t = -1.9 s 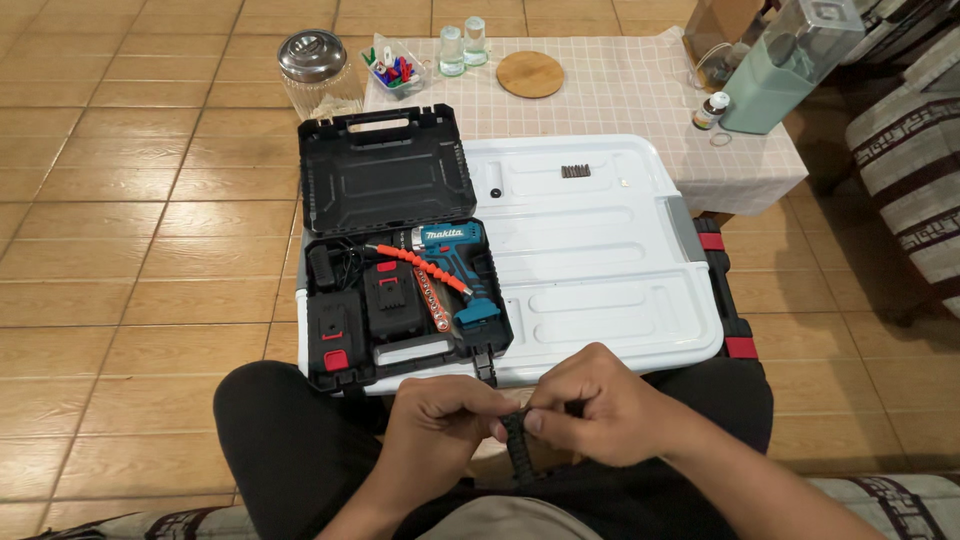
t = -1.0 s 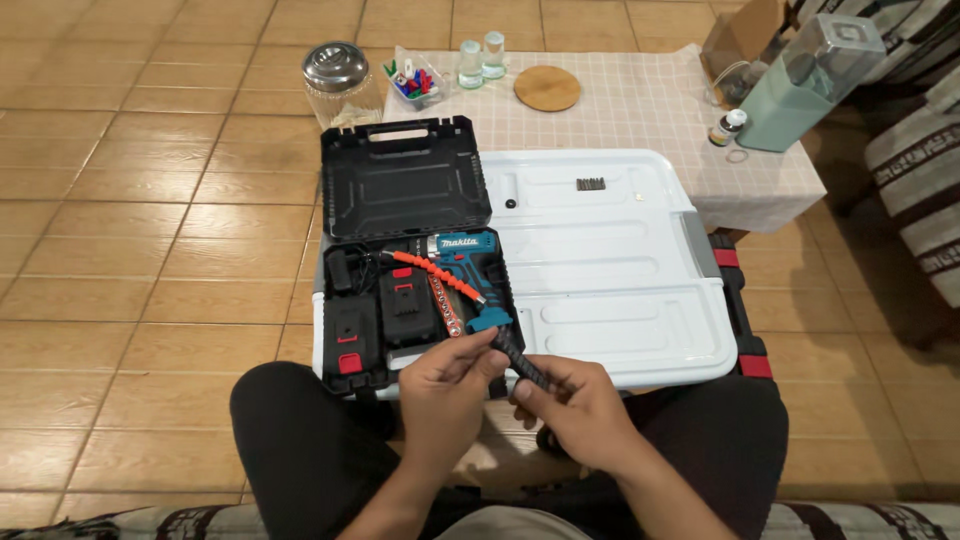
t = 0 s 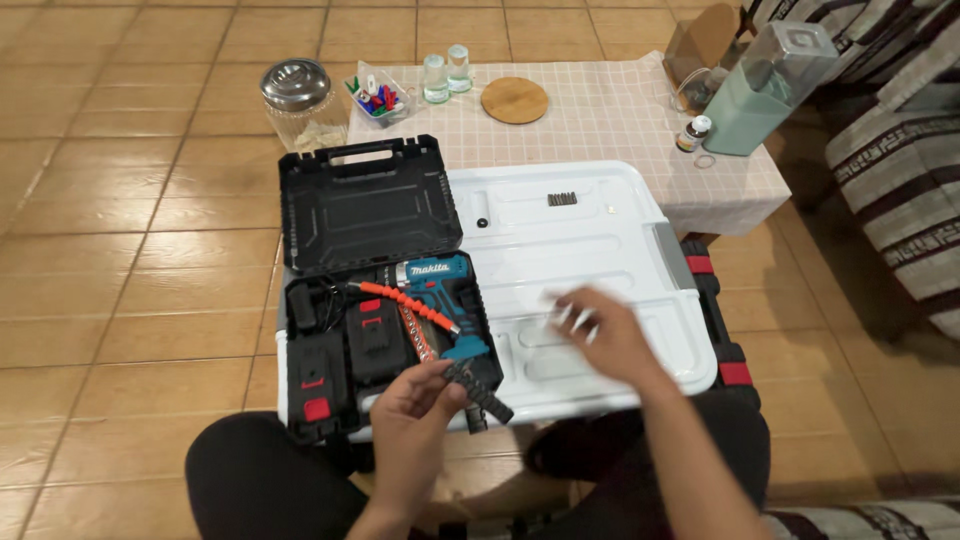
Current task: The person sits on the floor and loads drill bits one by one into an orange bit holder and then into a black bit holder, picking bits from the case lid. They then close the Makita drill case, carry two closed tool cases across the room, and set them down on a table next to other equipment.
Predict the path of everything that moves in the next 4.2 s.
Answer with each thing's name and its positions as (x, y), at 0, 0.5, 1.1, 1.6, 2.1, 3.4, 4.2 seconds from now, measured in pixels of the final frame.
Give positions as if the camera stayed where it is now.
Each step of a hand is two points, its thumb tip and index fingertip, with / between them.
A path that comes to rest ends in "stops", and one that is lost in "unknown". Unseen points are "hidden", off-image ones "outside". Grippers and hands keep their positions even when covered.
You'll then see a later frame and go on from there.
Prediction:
black bit holder strip: (480, 393) (485, 391) (485, 382) (514, 429) (520, 474) (535, 526) (517, 528)
small metal screwdriver bit: (549, 199) (563, 202) (543, 223) (532, 406) (524, 485) (542, 503) (531, 509)
left hand: (457, 389)/(452, 366) (465, 386)/(458, 368) (466, 374)/(460, 356) (490, 425)/(483, 393) (497, 467)/(489, 429) (521, 533)/(525, 468) (496, 504)/(508, 460)
right hand: (546, 337)/(544, 308) (567, 211)/(563, 197) (548, 229)/(554, 219) (535, 409)/(566, 355) (538, 466)/(538, 451) (549, 473)/(546, 482) (550, 488)/(548, 497)

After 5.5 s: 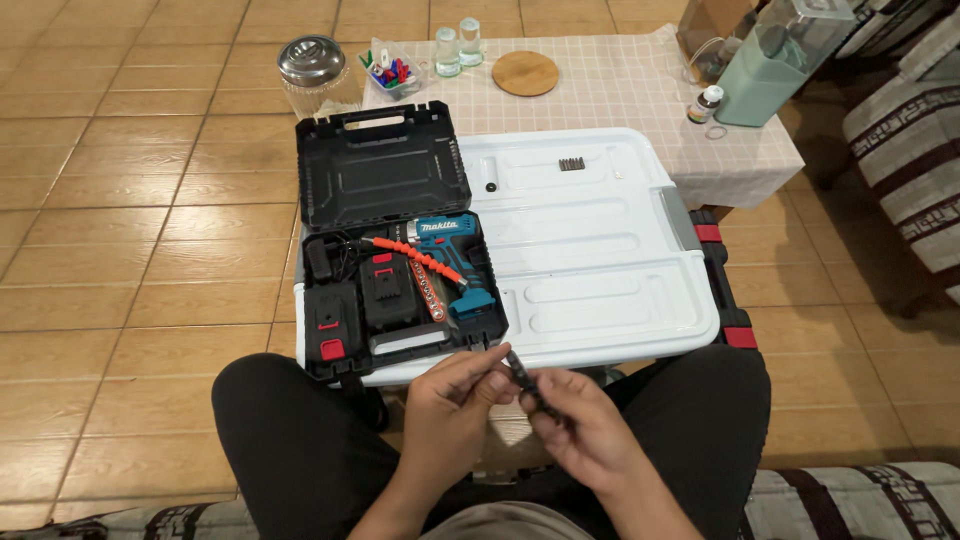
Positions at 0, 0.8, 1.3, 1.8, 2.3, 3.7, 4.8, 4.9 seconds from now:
black bit holder strip: (528, 384) (491, 354) (495, 361) (487, 377) (496, 390) (513, 411) (514, 426) (514, 429)
small metal screwdriver bit: hidden hidden hidden hidden hidden (508, 367) (513, 386) (512, 389)
small metal screwdriver bit: hidden hidden hidden hidden hidden (512, 375) (516, 394) (516, 396)
small metal screwdriver bit: (561, 165) (555, 148) (547, 172) (539, 308) (533, 372) (516, 389) (512, 396) (512, 397)
left hand: (504, 378)/(510, 349) (477, 350)/(464, 332) (479, 357)/(470, 335) (473, 376)/(461, 342) (481, 393)/(468, 348) (498, 409)/(497, 366) (502, 416)/(505, 384) (498, 417)/(504, 386)
right hand: (539, 382)/(520, 383) (562, 167)/(556, 157) (553, 177)/(553, 173) (558, 321)/(570, 277) (556, 358)/(546, 345) (540, 390)/(535, 388) (522, 410)/(528, 426) (520, 418)/(519, 427)

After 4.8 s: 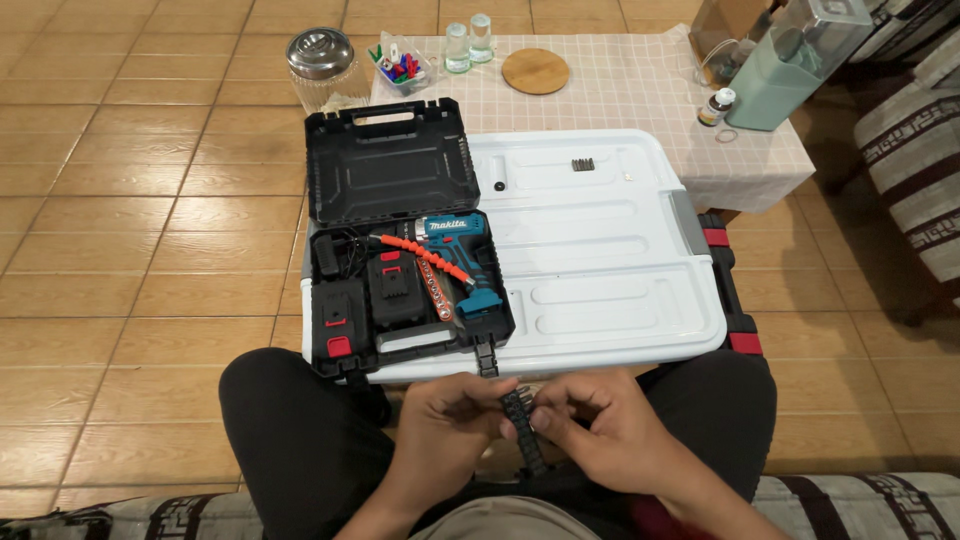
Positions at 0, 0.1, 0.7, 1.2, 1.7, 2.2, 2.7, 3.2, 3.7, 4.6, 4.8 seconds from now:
black bit holder strip: (523, 430) (522, 433) (504, 371) (507, 369) (518, 393) (529, 368) (514, 342) (513, 346) (513, 336) (521, 355) (528, 355)
small metal screwdriver bit: (523, 390) (522, 392) hidden hidden hidden (525, 340) hidden hidden hidden hidden (513, 316)
small metal screwdriver bit: (526, 397) (525, 399) hidden hidden hidden (527, 347) hidden hidden hidden hidden (518, 323)
small metal screwdriver bit: (531, 407) (530, 407) hidden hidden hidden (531, 352) hidden hidden hidden hidden (523, 331)
small metal screwdriver bit: hidden hidden hidden hidden hidden (574, 148) (574, 148) (574, 146) (566, 247) (584, 342) (546, 340)
left hand: (511, 419)/(516, 387) (506, 420)/(513, 389) (487, 373)/(481, 343) (480, 367)/(483, 346) (494, 387)/(495, 353) (514, 366)/(516, 337) (503, 341)/(496, 317) (503, 345)/(495, 322) (504, 340)/(493, 303) (510, 362)/(496, 312) (515, 363)/(505, 310)
right hand: (533, 415)/(538, 431) (531, 422)/(529, 432) (525, 396)/(507, 389) (534, 384)/(507, 385) (536, 379)/(527, 377) (539, 349)/(534, 355) (578, 207)/(572, 195) (573, 168)/(573, 159) (574, 258)/(570, 252) (581, 345)/(578, 328) (553, 346)/(551, 333)

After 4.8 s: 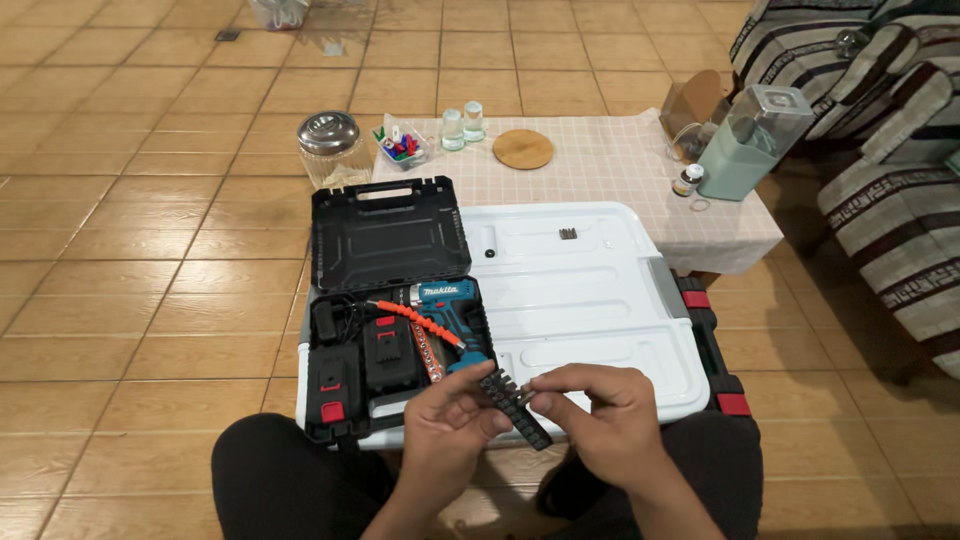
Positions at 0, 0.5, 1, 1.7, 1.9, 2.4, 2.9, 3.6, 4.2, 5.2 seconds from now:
black bit holder strip: (516, 409) (515, 417) (522, 422) (518, 430) (513, 383) (519, 367) (516, 376) (513, 364) (505, 372) (508, 408)
small metal screwdriver bit: (502, 372) (510, 375) (525, 380) (519, 392) hidden hidden hidden hidden hidden hidden
small metal screwdriver bit: (507, 380) (513, 383) (526, 387) (520, 399) hidden hidden hidden hidden hidden hidden
small metal screwdriver bit: (511, 387) (517, 390) (529, 396) (523, 406) hidden hidden hidden hidden hidden hidden
small metal screwdriver bit: hidden hidden hidden hidden hidden hidden (582, 224) (567, 233) (554, 350) (542, 397)
left hand: (504, 418)/(495, 366) (505, 421)/(501, 368) (511, 416)/(515, 374) (500, 423)/(513, 387) (499, 391)/(484, 360) (506, 383)/(487, 344) (515, 385)/(496, 344) (512, 371)/(497, 337) (505, 389)/(481, 333) (506, 419)/(490, 367)
right hand: (539, 401)/(537, 388) (535, 410)/(533, 396) (548, 412)/(549, 412) (532, 421)/(526, 425) (546, 395)/(540, 370) (541, 391)/(540, 376) (581, 236)/(577, 227) (560, 241)/(563, 234) (563, 357)/(570, 303) (552, 407)/(552, 379)

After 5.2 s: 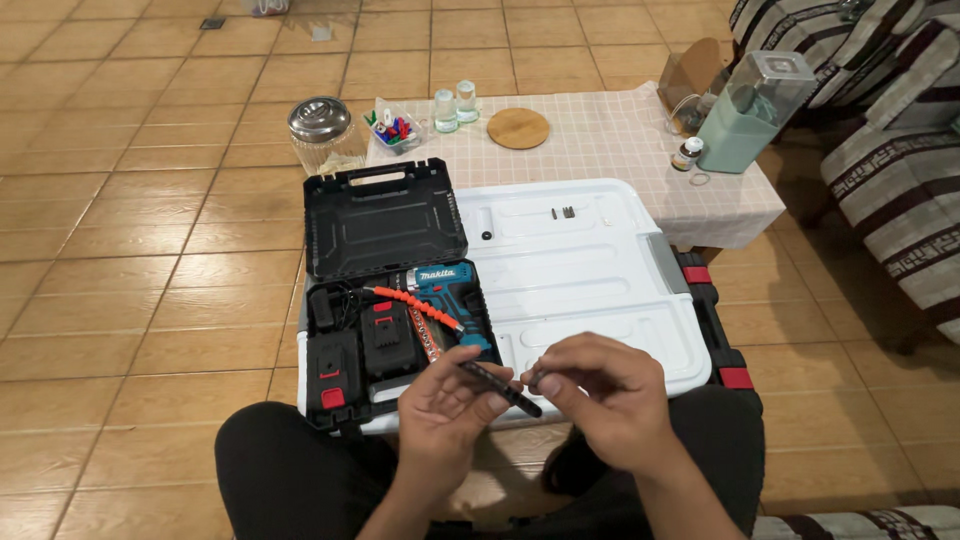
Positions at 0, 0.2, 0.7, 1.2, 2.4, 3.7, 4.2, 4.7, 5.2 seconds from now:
black bit holder strip: (501, 388) (503, 386) (497, 379) (509, 396) (507, 404) (511, 400) (491, 380) (491, 366) (469, 353)
small metal screwdriver bit: (534, 376) (522, 386) (517, 382) (522, 384) (524, 399) (523, 395) hidden hidden hidden
small metal screwdriver bit: (554, 213) (554, 213) (554, 213) (554, 213) (554, 213) (554, 213) (554, 213) (557, 200) (520, 348)
left hand: (500, 400)/(481, 348) (501, 400)/(484, 344) (500, 395)/(485, 342) (504, 406)/(492, 346) (495, 409)/(484, 352) (498, 407)/(501, 361) (485, 385)/(476, 348) (489, 368)/(477, 335) (471, 374)/(445, 309)
right hand: (545, 386)/(543, 357) (535, 395)/(549, 334) (528, 389)/(549, 333) (537, 394)/(536, 380) (536, 402)/(534, 405) (541, 398)/(535, 394) (564, 208)/(562, 200) (558, 202)/(555, 201) (534, 355)/(560, 304)

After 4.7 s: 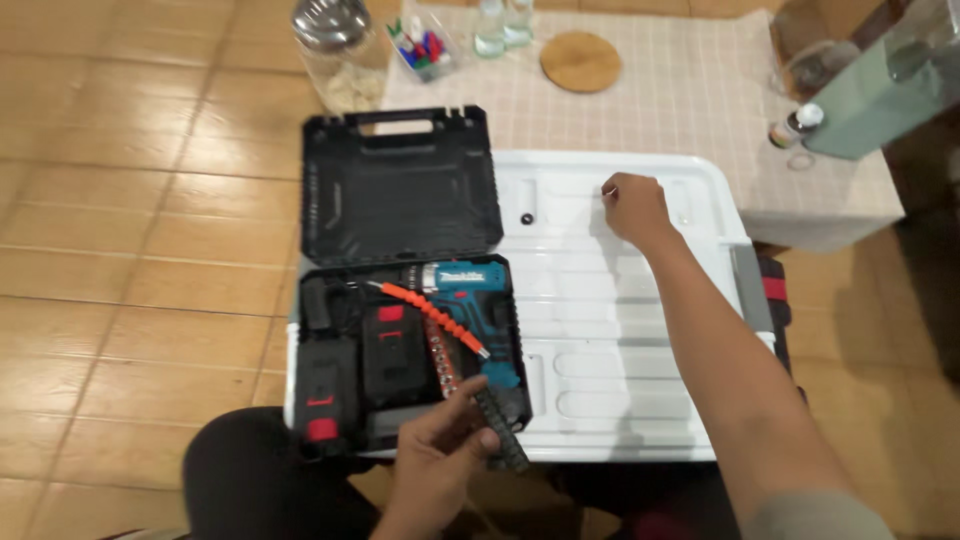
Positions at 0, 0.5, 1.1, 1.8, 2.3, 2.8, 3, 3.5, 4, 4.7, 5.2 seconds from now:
black bit holder strip: (499, 429) (472, 467) outside outside (515, 523) (521, 539) outside outside (530, 537) (524, 423) (527, 403)
small metal screwdriver bit: (609, 192) (555, 539) outside outside outside outside outside outside outside hidden hidden
left hand: (497, 434)/(485, 381) (472, 502)/(444, 395) outside/(471, 481) outside/(488, 454) outside/(479, 443) outside/(501, 465) outside/(500, 474) outside/(519, 479) (518, 539)/(527, 469) (516, 442)/(499, 380) (507, 402)/(498, 372)
right hand: (609, 191)/(605, 189) (568, 501)/(624, 454) outside outside outside outside outside outside outside (591, 446)/(573, 395) (569, 428)/(557, 404)

